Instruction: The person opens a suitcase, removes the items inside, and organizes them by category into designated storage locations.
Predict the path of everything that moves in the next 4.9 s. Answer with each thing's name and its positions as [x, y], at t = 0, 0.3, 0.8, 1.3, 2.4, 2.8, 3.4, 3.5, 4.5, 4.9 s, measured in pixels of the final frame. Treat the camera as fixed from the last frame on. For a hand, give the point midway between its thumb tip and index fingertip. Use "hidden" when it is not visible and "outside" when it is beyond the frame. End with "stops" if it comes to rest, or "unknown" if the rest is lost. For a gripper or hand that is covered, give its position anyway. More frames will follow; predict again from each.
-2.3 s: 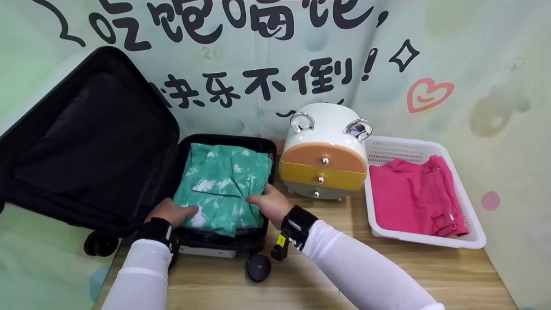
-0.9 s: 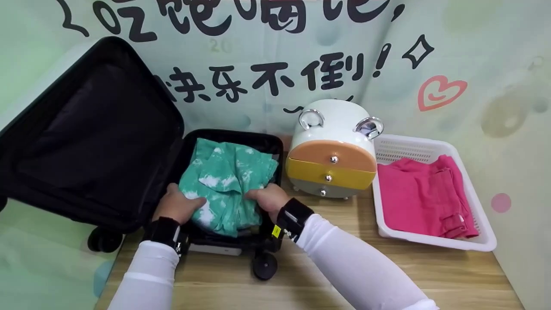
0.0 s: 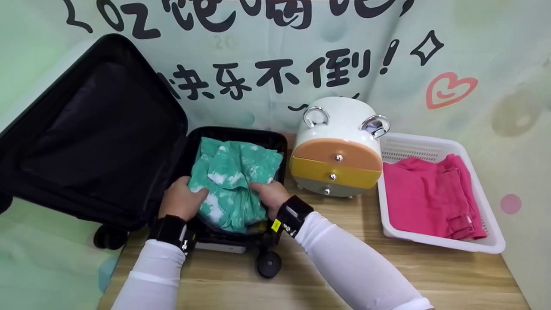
green and white tie-dye garment: [232, 183] [232, 181] [235, 180] [234, 182] [235, 180] [218, 174] [220, 165] [229, 164] [359, 156] [440, 155]
left hand: [199, 179] [200, 182] [193, 176] [181, 183] [215, 179] [206, 176] [213, 180] [219, 185] [305, 172] [382, 159]
right hand: [250, 179] [257, 178] [264, 174] [264, 178] [264, 185] [253, 183] [259, 176] [267, 175] [405, 167] [471, 173]

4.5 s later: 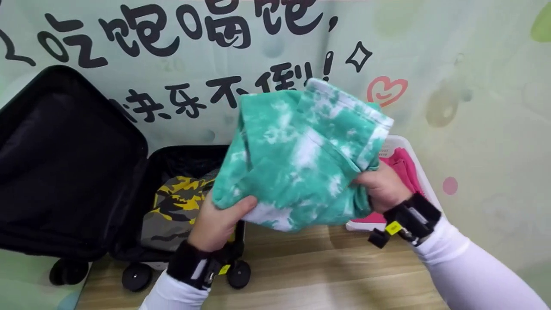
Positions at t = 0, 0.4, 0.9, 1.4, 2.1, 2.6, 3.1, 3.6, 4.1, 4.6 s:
green and white tie-dye garment: [301, 157] [375, 148] [405, 156] [415, 156] [392, 170] [382, 179] [384, 180] [380, 182] stops
left hand: [253, 178] [322, 158] [362, 159] [369, 156] [314, 177] [205, 178] [166, 194] [165, 198] [160, 198] [159, 200]
right hand: [344, 162] [399, 161] unknown

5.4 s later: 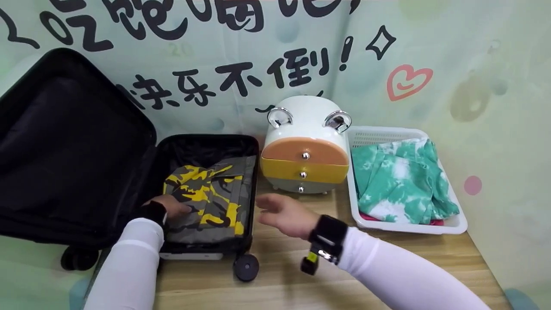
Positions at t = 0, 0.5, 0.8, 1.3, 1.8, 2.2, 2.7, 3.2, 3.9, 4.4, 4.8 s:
gray and yellow camouflage garment: [208, 199] [208, 198] [208, 197] [209, 197] [206, 196] [206, 196] [205, 196] [206, 194] [208, 191] [211, 176] [226, 161]
left hand: [180, 203] [183, 206] [183, 205] [182, 212] [180, 211] [182, 212] [182, 213] [184, 207] [181, 187] [181, 171] [199, 163]
right hand: [255, 202] [234, 199] [227, 202] [219, 208] [218, 204] [219, 203] [213, 207] [215, 203] [214, 188] [216, 178] [240, 175]

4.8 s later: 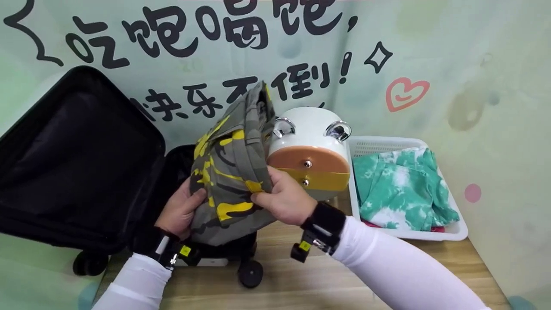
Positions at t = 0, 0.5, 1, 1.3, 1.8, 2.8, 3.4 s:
gray and yellow camouflage garment: [232, 169] [312, 146] [444, 127] [457, 132] [405, 166] hidden [400, 180]
left hand: [207, 170] [213, 171] [204, 179] [203, 181] [205, 183] [210, 186] [212, 188]
right hand: [246, 182] [336, 159] [458, 141] [468, 142] [428, 167] unknown

